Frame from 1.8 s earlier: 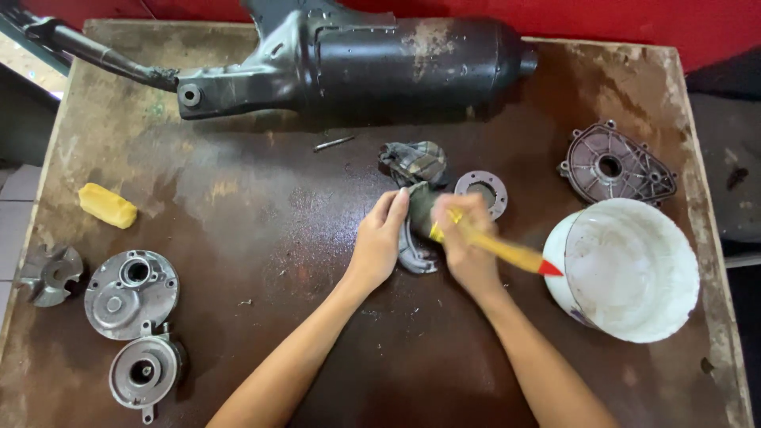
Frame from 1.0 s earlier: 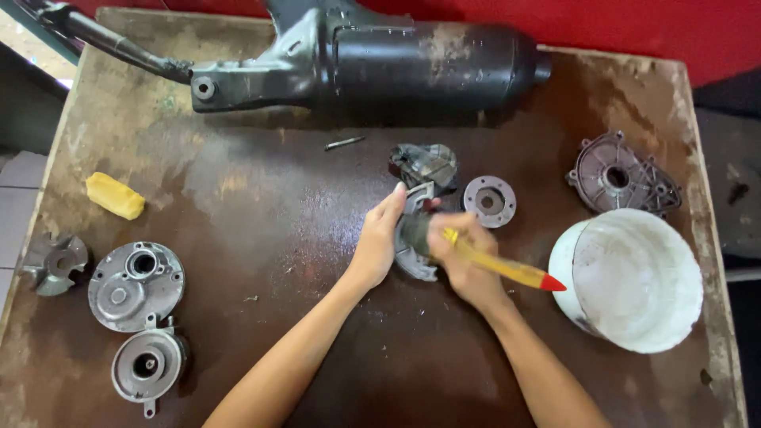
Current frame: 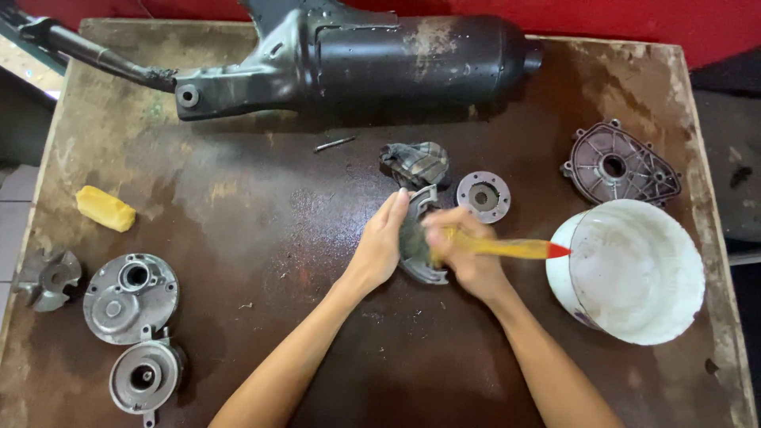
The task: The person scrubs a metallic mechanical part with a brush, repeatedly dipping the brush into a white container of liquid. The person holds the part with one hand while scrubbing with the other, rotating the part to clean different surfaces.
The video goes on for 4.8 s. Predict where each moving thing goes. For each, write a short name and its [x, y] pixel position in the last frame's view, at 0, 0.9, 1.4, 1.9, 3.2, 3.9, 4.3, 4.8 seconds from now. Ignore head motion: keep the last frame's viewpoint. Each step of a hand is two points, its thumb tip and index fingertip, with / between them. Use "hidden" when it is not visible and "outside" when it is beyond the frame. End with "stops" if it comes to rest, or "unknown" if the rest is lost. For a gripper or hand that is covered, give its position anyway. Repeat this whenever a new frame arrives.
yellow paintbrush with red tip: [479, 246] [487, 237] [486, 237] [490, 236] [486, 254] [499, 234] [477, 250] [468, 257]
curved metal brake shoe: [409, 238] [402, 231] [399, 232] [406, 238] [408, 239] [403, 238] [399, 240] [391, 238]
left hand: [405, 195]/[421, 204] [389, 193]/[416, 202] [385, 190]/[416, 203] [398, 198]/[422, 200] [404, 196]/[409, 207] [395, 196]/[410, 209] [396, 194]/[406, 205] [385, 191]/[404, 199]
right hand: [431, 237]/[427, 231] [449, 208]/[449, 199] [449, 210]/[449, 197] [455, 210]/[448, 204] [436, 233]/[448, 232] [464, 203]/[468, 202] [433, 236]/[441, 232] [419, 246]/[429, 232]

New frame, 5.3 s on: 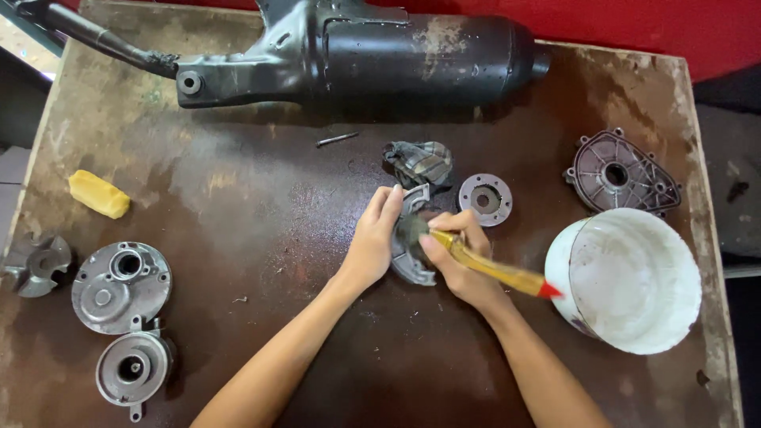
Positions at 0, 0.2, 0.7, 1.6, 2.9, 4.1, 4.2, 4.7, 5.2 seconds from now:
yellow paintbrush with red tip: [473, 260] [487, 246] [499, 236] [476, 251] [486, 238] [480, 254] [487, 237] [486, 238] [481, 242]
right hand: [425, 241]/[440, 237] [450, 220]/[455, 215] [464, 207]/[464, 207] [428, 234]/[435, 226] [439, 221]/[443, 221] [431, 235]/[442, 230] [446, 223]/[445, 225] [443, 228]/[442, 232] [430, 238]/[429, 240]

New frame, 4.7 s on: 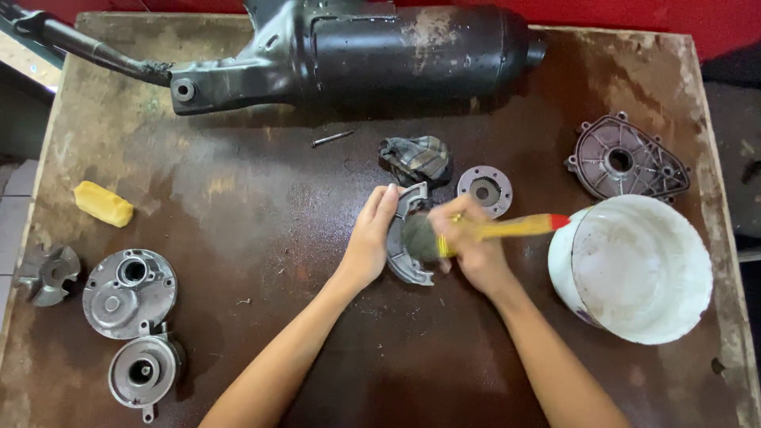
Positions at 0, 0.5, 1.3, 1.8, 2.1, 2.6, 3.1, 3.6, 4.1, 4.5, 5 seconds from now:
yellow paintbrush with red tip: [483, 231] [479, 234] [475, 234] [472, 246] [487, 233] [475, 240] [476, 247] [476, 250] [472, 252] [496, 221] [497, 221]
right hand: [439, 222]/[439, 226] [427, 232]/[426, 235] [431, 227]/[428, 228] [421, 239]/[424, 233] [440, 219]/[438, 221] [423, 231]/[425, 229] [423, 239]/[423, 237] [423, 240]/[422, 235] [419, 239]/[420, 234] [454, 195]/[450, 194] [454, 197]/[455, 193]

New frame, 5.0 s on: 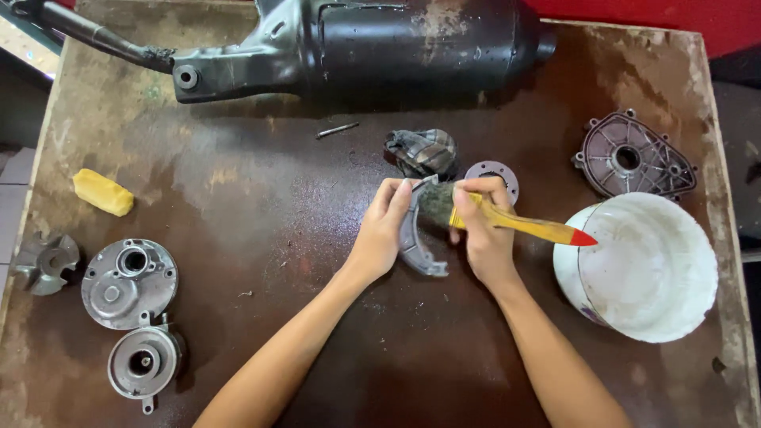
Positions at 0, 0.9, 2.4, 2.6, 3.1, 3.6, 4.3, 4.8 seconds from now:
yellow paintbrush with red tip: [504, 220] [481, 241] [480, 250] [489, 239] [486, 237] [489, 231] [500, 230] [497, 232]
right hand: [461, 194]/[463, 191] [429, 234]/[430, 233] [427, 238]/[433, 234] [441, 213]/[447, 212] [436, 212]/[441, 205] [446, 208]/[450, 199] [462, 203]/[459, 197] [451, 211]/[447, 208]

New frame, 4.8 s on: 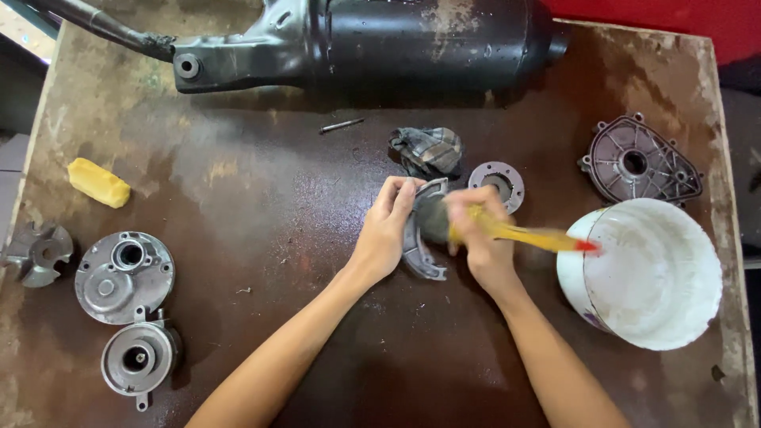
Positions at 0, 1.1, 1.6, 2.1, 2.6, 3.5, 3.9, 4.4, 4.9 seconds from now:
yellow paintbrush with red tip: [502, 231] [500, 238] [499, 241] [502, 236] [511, 232] [487, 235] [500, 234] [508, 225] [513, 217]
right hand: [456, 208]/[451, 205] [457, 207]/[459, 207] [450, 212]/[456, 212] [454, 212]/[457, 212] [465, 206]/[467, 202] [436, 231]/[440, 231] [457, 207]/[464, 206] [466, 198]/[466, 197] [472, 192]/[471, 191]

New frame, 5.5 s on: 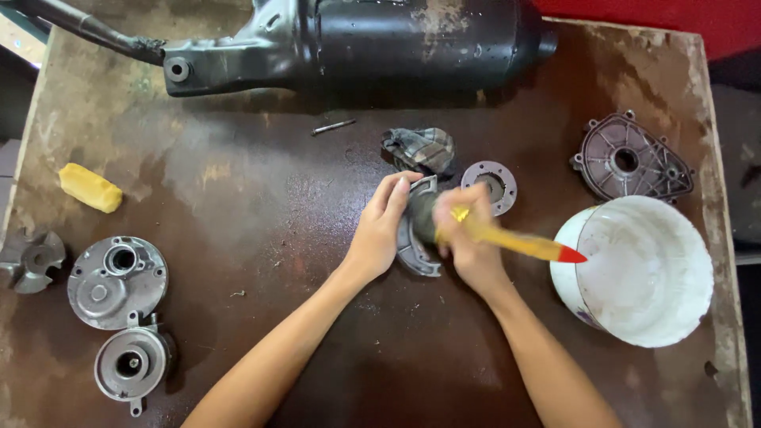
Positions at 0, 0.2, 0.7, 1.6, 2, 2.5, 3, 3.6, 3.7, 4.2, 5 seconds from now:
yellow paintbrush with red tip: [491, 235] [511, 212] [507, 209] [482, 238] [509, 214] [503, 216] [499, 222] [484, 244] [483, 229] [483, 235] [496, 221]
right hand: [442, 210]/[451, 208] [473, 184]/[472, 187] [468, 188]/[464, 191] [428, 223]/[433, 222] [471, 185]/[468, 186] [459, 193]/[457, 192] [454, 200]/[450, 199] [432, 221]/[432, 221] [438, 221]/[429, 221] [431, 229]/[427, 230] [449, 210]/[453, 212]

